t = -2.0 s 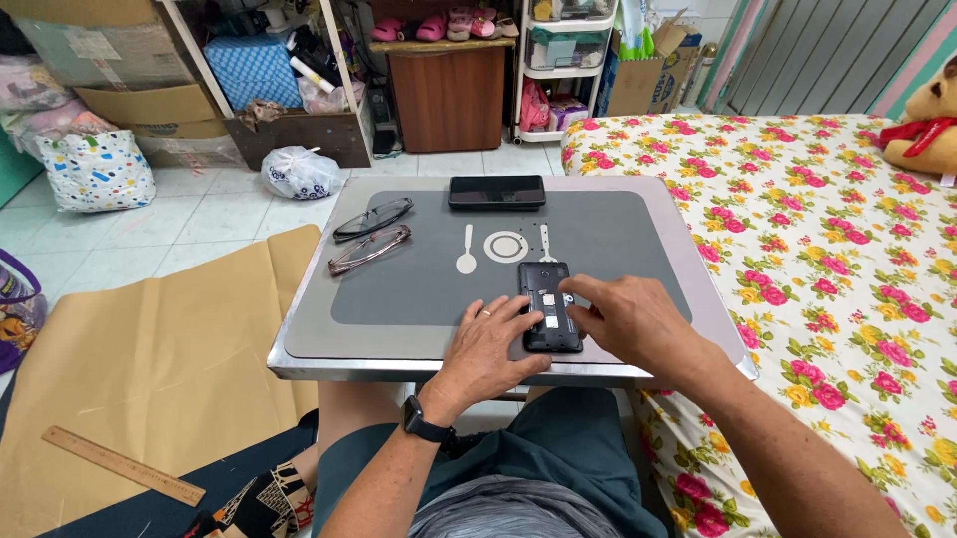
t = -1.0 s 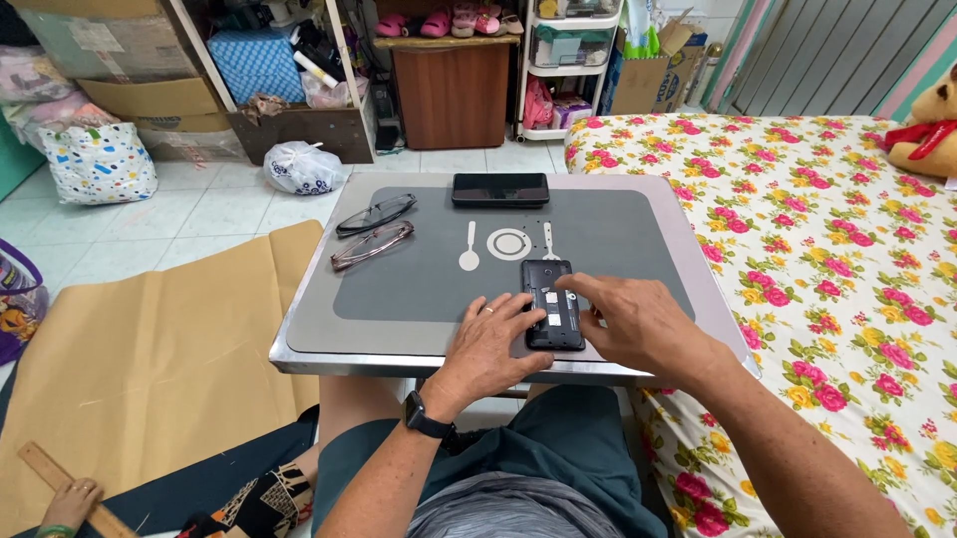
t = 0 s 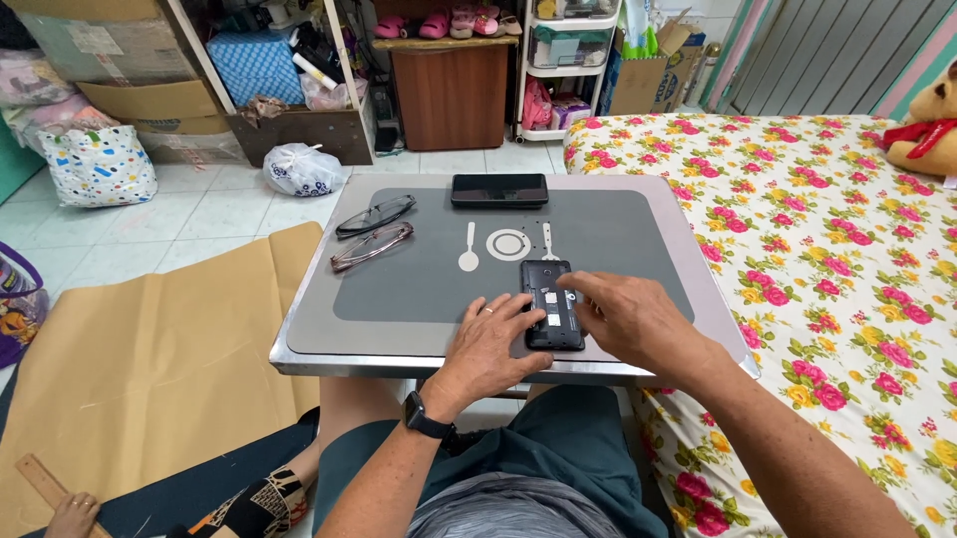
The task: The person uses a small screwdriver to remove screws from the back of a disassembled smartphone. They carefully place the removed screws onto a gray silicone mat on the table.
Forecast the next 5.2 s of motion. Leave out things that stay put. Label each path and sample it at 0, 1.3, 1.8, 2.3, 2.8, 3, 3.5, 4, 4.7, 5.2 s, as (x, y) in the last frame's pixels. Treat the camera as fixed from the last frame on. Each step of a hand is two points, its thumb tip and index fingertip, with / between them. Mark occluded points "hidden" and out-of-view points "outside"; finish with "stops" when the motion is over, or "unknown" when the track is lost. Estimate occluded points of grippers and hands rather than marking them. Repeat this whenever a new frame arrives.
right hand: (585, 308)/(558, 289) (582, 322)/(548, 308) (581, 317)/(559, 311) (576, 309)/(557, 292) (581, 309)/(584, 312) (584, 319)/(573, 315) (579, 312)/(559, 314) (576, 312)/(561, 308) (578, 311)/(556, 299) (579, 322)/(566, 302)

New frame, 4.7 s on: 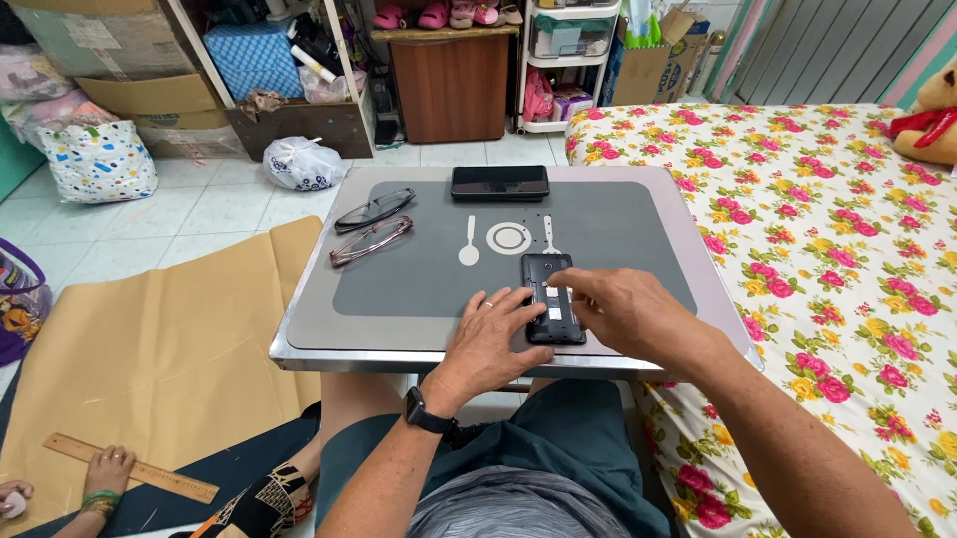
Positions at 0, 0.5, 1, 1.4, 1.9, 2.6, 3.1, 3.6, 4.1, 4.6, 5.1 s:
right hand: (578, 303)/(556, 291) (578, 314)/(565, 294) (579, 297)/(567, 283) (588, 294)/(568, 280) (594, 298)/(567, 276) (598, 303)/(568, 281) (582, 294)/(571, 282) (583, 290)/(567, 275) (582, 301)/(568, 275) (587, 299)/(568, 270) (577, 298)/(572, 275)

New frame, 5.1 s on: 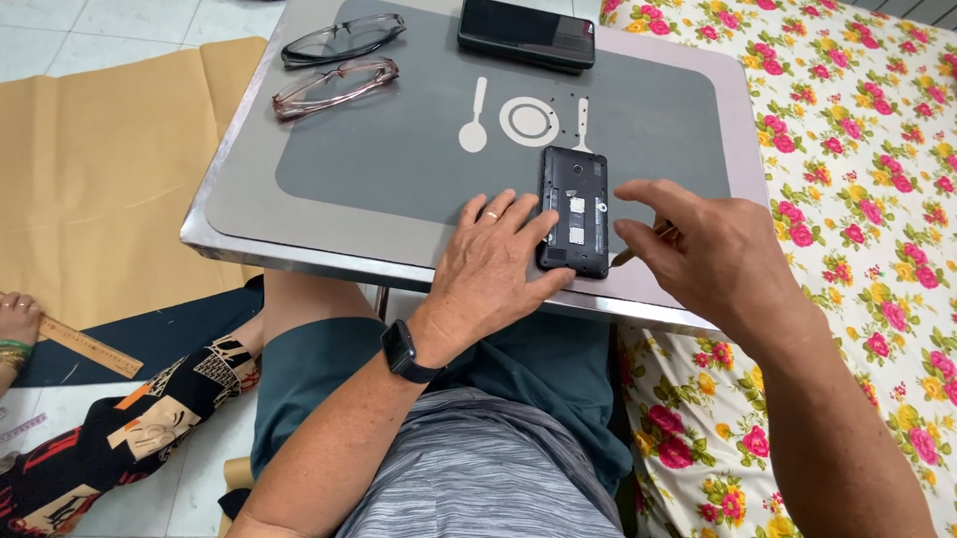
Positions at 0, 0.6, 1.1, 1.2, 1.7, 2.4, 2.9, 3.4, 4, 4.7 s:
small brass screwdriver: (649, 242) (647, 241) (647, 241) (647, 244) (651, 237) (647, 244) (640, 254) (634, 264) (635, 251) (695, 134)
left hand: (568, 274)/(552, 217) (566, 276)/(553, 219) (559, 297)/(558, 225) (559, 305)/(557, 225) (550, 312)/(557, 225) (538, 319)/(555, 225) (542, 276)/(553, 218) (546, 231)/(551, 199) stops
right hand: (621, 228)/(622, 196) (640, 235)/(613, 186) (636, 236)/(602, 200) (644, 243)/(598, 199) (628, 239)/(608, 191) (641, 247)/(607, 202) (636, 252)/(635, 215) (637, 274)/(610, 255) (622, 263)/(612, 240) (721, 113)/(757, 140)

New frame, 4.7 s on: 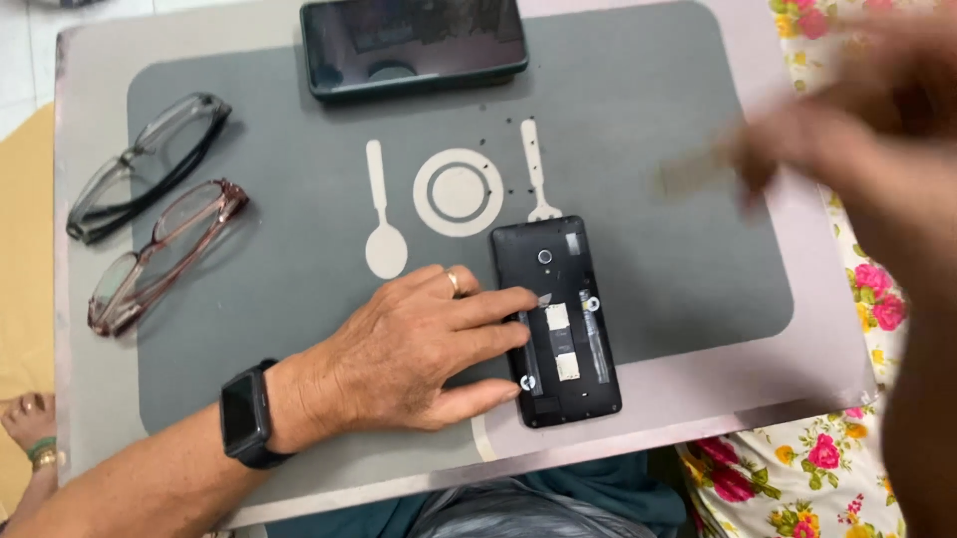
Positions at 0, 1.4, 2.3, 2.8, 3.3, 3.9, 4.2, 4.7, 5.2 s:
small brass screwdriver: (709, 164) (716, 419) (708, 416) (702, 414) (547, 197) (547, 195) (538, 194) (538, 196) (529, 207)
right hand: (749, 124)/(819, 174) (701, 367)/(717, 362) (659, 403)/(630, 391) (701, 430)/(682, 355) (534, 158)/(506, 133) (541, 170)/(504, 144) (527, 178)/(487, 149) (517, 178)/(495, 154) (514, 183)/(487, 167)

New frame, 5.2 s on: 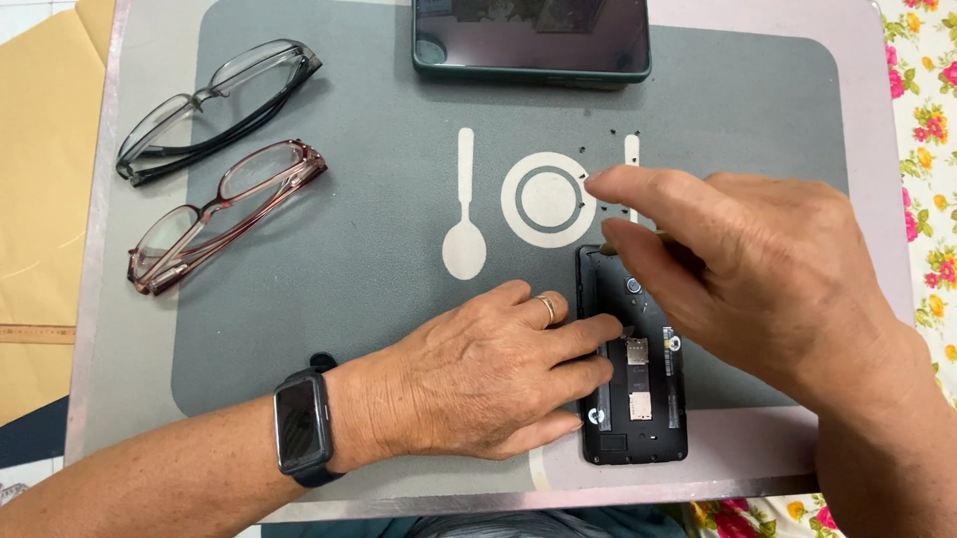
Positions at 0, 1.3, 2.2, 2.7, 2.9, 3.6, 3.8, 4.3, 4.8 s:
small brass screwdriver: (643, 242) (749, 120) (747, 113) (734, 130) (733, 129) (750, 141) (771, 158) (782, 231) (765, 278)
tiny black screw: (637, 133) (637, 133) (637, 133) (637, 133) (637, 133) (650, 136) (676, 137) (691, 197) (668, 249)
right hand: (628, 212)/(608, 191) (794, 83)/(770, 115) (752, 88)/(758, 109) (746, 114)/(725, 132) (745, 109)/(722, 130) (763, 121)/(753, 135) (785, 154)/(780, 154) (807, 238)/(786, 220) (766, 282)/(769, 276)

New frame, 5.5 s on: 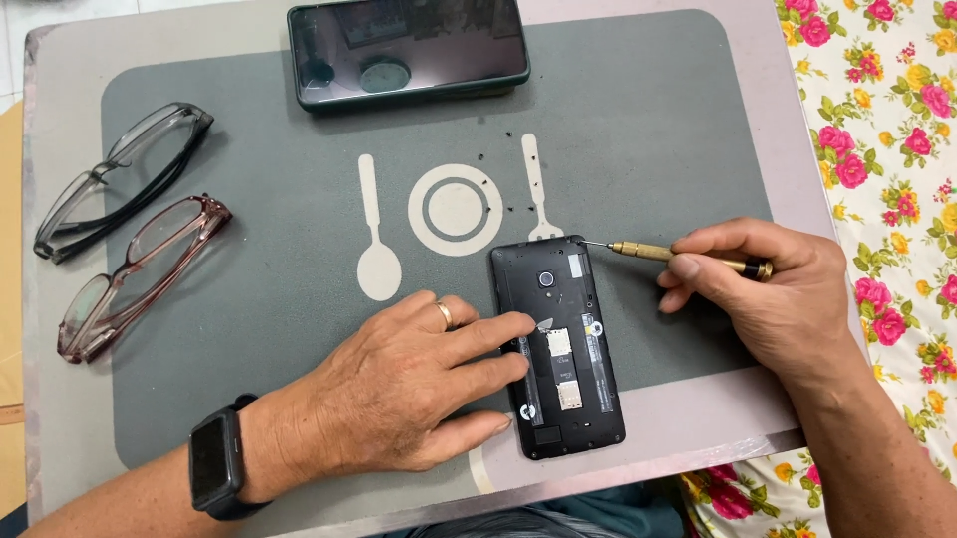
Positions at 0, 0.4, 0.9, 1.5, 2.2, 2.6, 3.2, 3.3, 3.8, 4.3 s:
small brass screwdriver: (679, 257) (676, 257) (674, 259) (676, 260) (688, 251) (677, 263) (676, 244) (677, 235) (691, 219) (761, 213)
tiny black screw: (583, 242) (582, 242) (579, 243) (583, 243) (590, 246) (588, 239) (596, 219) (598, 213) (600, 201) (602, 188)
left hand: (506, 416)/(517, 366) (506, 416)/(519, 368) (505, 417)/(520, 369) (504, 416)/(517, 368) (502, 419)/(513, 369) (505, 411)/(515, 366) (551, 287)/(550, 257) (583, 253)/(588, 211) (593, 203)/(560, 213) (615, 158)/(562, 182)
right hand: (674, 259)/(675, 252) (672, 262)/(674, 255) (668, 264)/(669, 258) (676, 259)/(674, 254) (688, 261)/(679, 246) (683, 270)/(665, 261) (675, 249)/(668, 245) (677, 237)/(670, 239) (679, 220)/(665, 221) (752, 215)/(738, 238)

